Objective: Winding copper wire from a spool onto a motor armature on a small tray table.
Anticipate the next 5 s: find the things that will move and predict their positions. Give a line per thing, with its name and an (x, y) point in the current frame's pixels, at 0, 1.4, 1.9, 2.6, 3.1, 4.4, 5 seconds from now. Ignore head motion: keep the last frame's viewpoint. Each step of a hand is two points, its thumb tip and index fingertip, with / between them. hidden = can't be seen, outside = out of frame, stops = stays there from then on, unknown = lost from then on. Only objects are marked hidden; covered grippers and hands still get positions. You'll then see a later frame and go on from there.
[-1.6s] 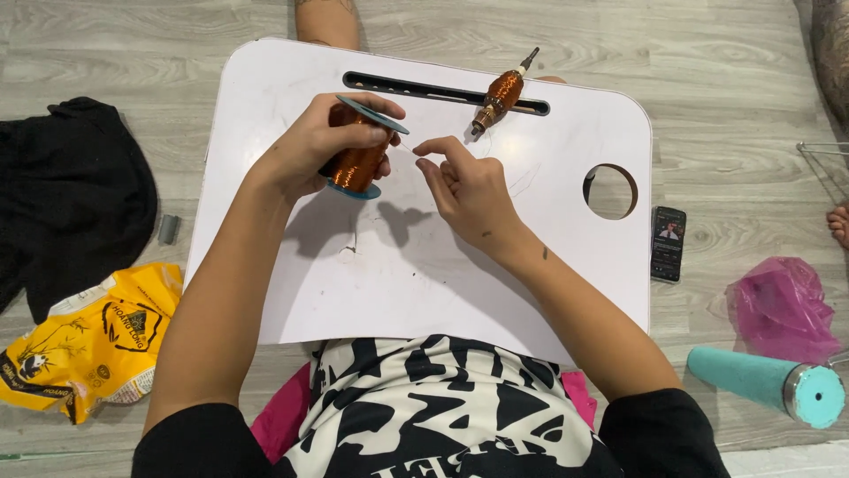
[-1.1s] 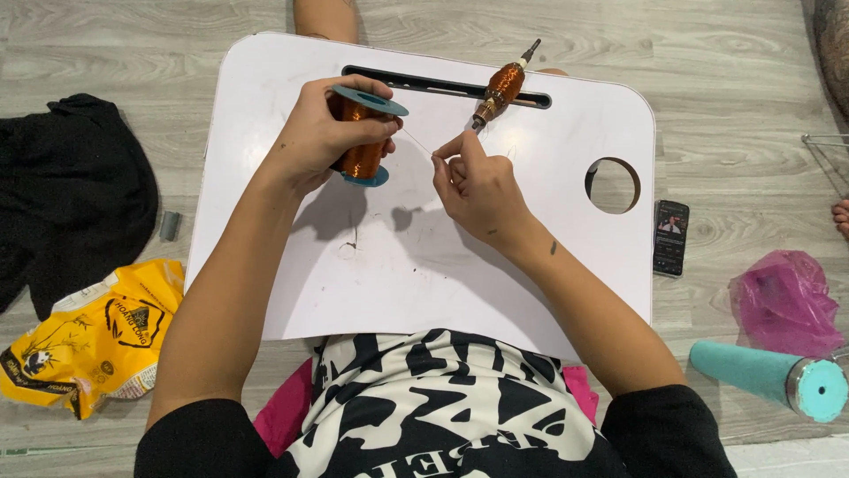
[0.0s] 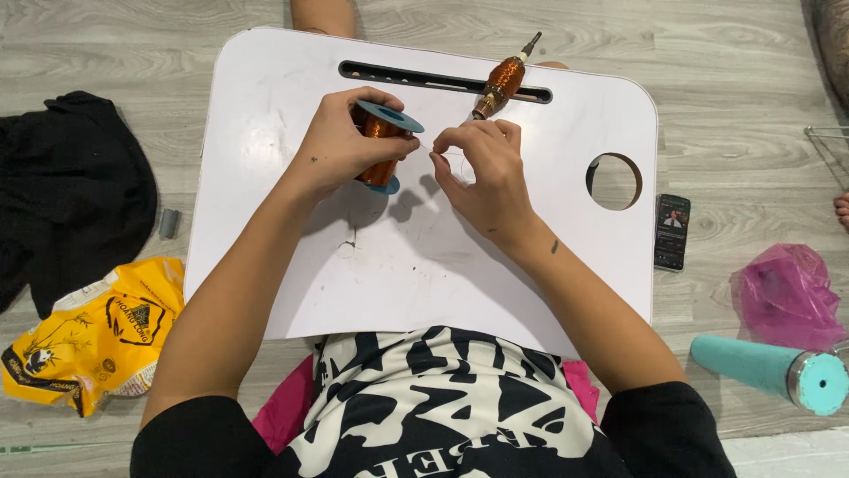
blue spool of copper wire: (382, 146) (390, 148) (392, 146) (413, 145) (442, 174) (369, 97) (396, 85)
left hand: (414, 148)/(403, 112) (406, 152)/(393, 101) (414, 163)/(387, 95) (409, 173)/(399, 111) (409, 176)/(438, 143) (390, 99)/(379, 75) (381, 98)/(391, 88)
right hand: (438, 155)/(437, 144) (451, 158)/(450, 154) (448, 157)/(449, 155) (470, 173)/(447, 159) (473, 144)/(461, 140) (468, 161)/(452, 162) (431, 195)/(421, 200)

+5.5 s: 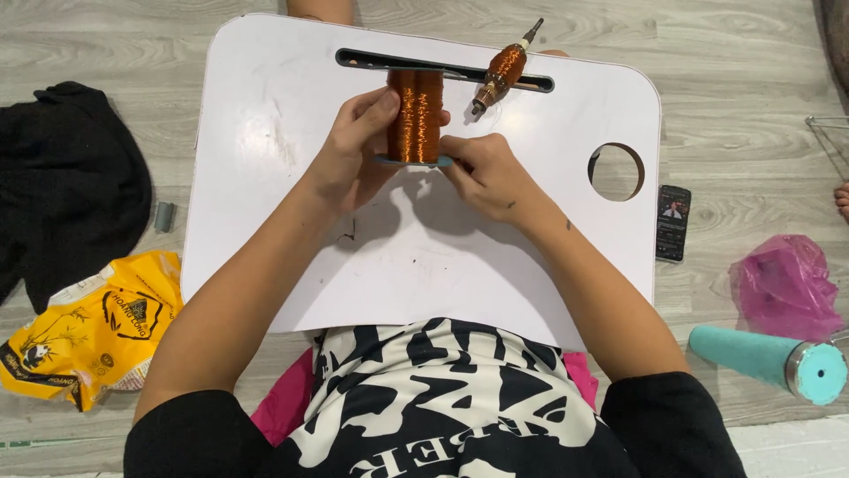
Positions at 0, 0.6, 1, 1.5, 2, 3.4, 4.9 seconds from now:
blue spool of copper wire: (415, 117) (393, 129) (391, 129) (390, 131) (388, 131) (394, 133) (395, 133)
left hand: (397, 102)/(430, 99) (422, 153)/(419, 125) (415, 150)/(413, 120) (416, 148)/(407, 127) (419, 148)/(411, 122) (421, 148)/(408, 125) (427, 157)/(410, 112)
right hand: (450, 168)/(425, 154) (455, 155)/(443, 155) (452, 153)/(448, 155) (449, 154)/(451, 149) (439, 164)/(441, 156) (444, 155)/(436, 154) (431, 163)/(429, 162)

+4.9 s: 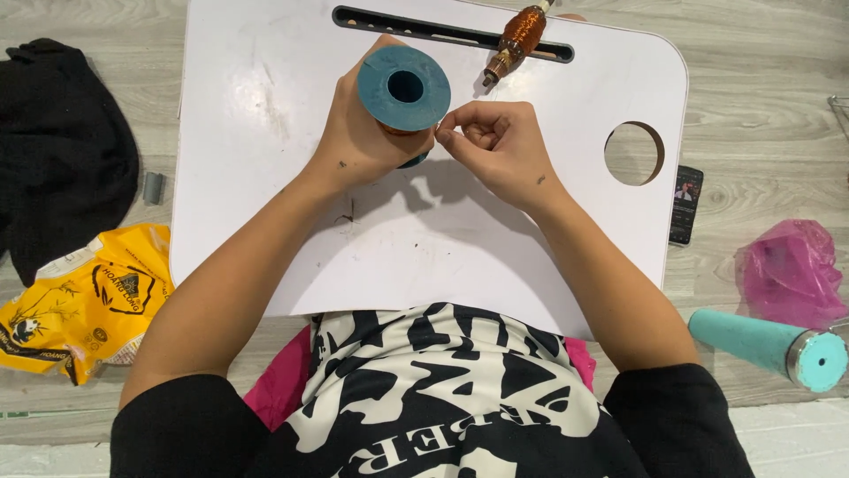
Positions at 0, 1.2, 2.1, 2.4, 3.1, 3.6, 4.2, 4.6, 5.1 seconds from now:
blue spool of copper wire: (403, 102) (389, 89) (374, 77) (400, 97) (407, 111) (407, 104) stops
left hand: (437, 129)/(421, 78) (429, 107)/(405, 51) (402, 110)/(387, 52) (424, 128)/(412, 83) (433, 140)/(426, 90) (442, 143)/(424, 90) (444, 147)/(428, 95) (442, 148)/(426, 88) (431, 140)/(423, 91)
right hand: (441, 137)/(438, 136) (457, 121)/(454, 118) (456, 125)/(456, 111) (434, 137)/(439, 108) (439, 137)/(451, 95) (437, 141)/(452, 95) (445, 146)/(451, 94) (440, 140)/(451, 87) (441, 137)/(447, 90)

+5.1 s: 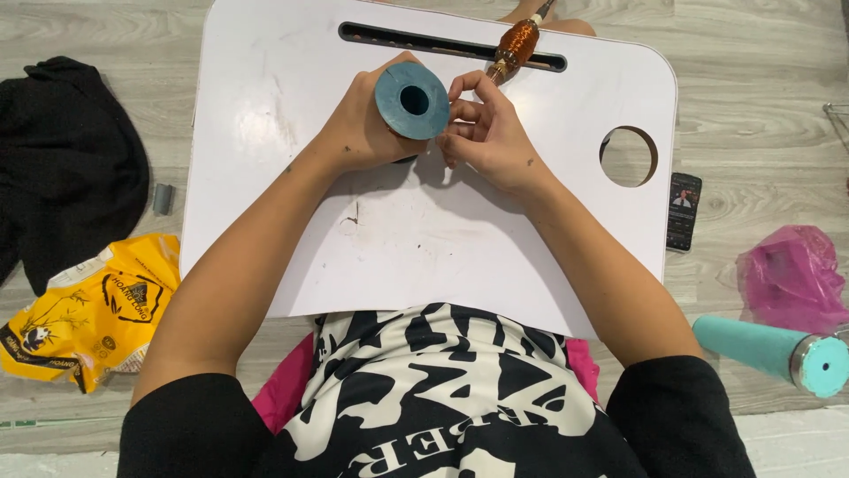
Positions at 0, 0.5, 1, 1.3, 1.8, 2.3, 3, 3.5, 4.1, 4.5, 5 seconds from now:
blue spool of copper wire: (410, 108) (394, 95) (417, 120) (405, 102) (401, 78) (408, 66) (424, 98) (424, 135) (436, 94) (424, 91) (429, 88)
left hand: (432, 146)/(425, 98) (416, 127)/(411, 74) (430, 145)/(427, 106) (424, 133)/(420, 81) (415, 108)/(403, 25) (431, 99)/(386, 14) (409, 75)/(423, 51) (438, 113)/(429, 94) (450, 110)/(422, 67) (424, 113)/(415, 68) (432, 110)/(411, 86)
right hand: (443, 143)/(448, 97) (447, 147)/(450, 93) (446, 141)/(447, 100) (440, 141)/(454, 94) (442, 132)/(433, 146) (434, 148)/(426, 151) (441, 148)/(427, 148) (454, 121)/(455, 119) (458, 120)/(459, 114) (446, 130)/(445, 128) (445, 138)/(442, 132)

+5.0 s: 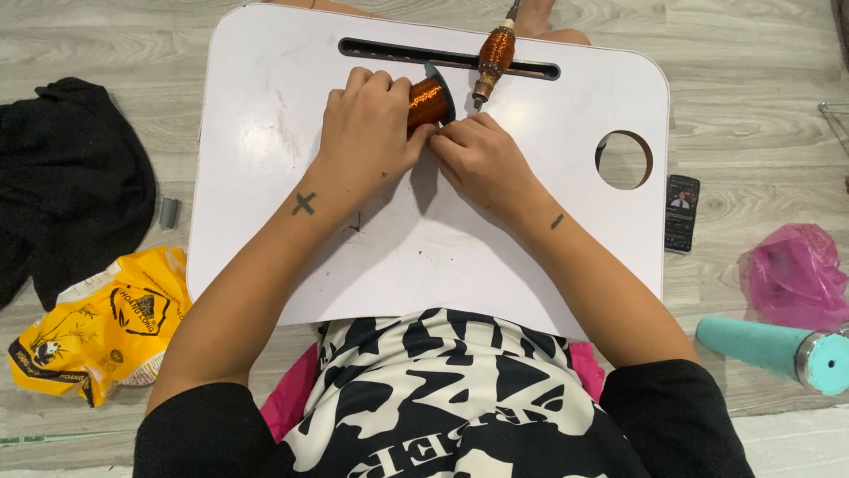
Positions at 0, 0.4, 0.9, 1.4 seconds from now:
blue spool of copper wire: (421, 102) (423, 96) (429, 101) (374, 64)
copper-wound motor armature: (496, 53) (496, 53) (508, 49) (535, 60)
left hand: (424, 123)/(403, 100) (421, 120)/(403, 108) (424, 124)/(407, 107) (375, 86)/(359, 63)
right hand: (436, 150)/(434, 144) (509, 86)/(500, 83) (532, 38)/(534, 28) (565, 63)/(563, 52)

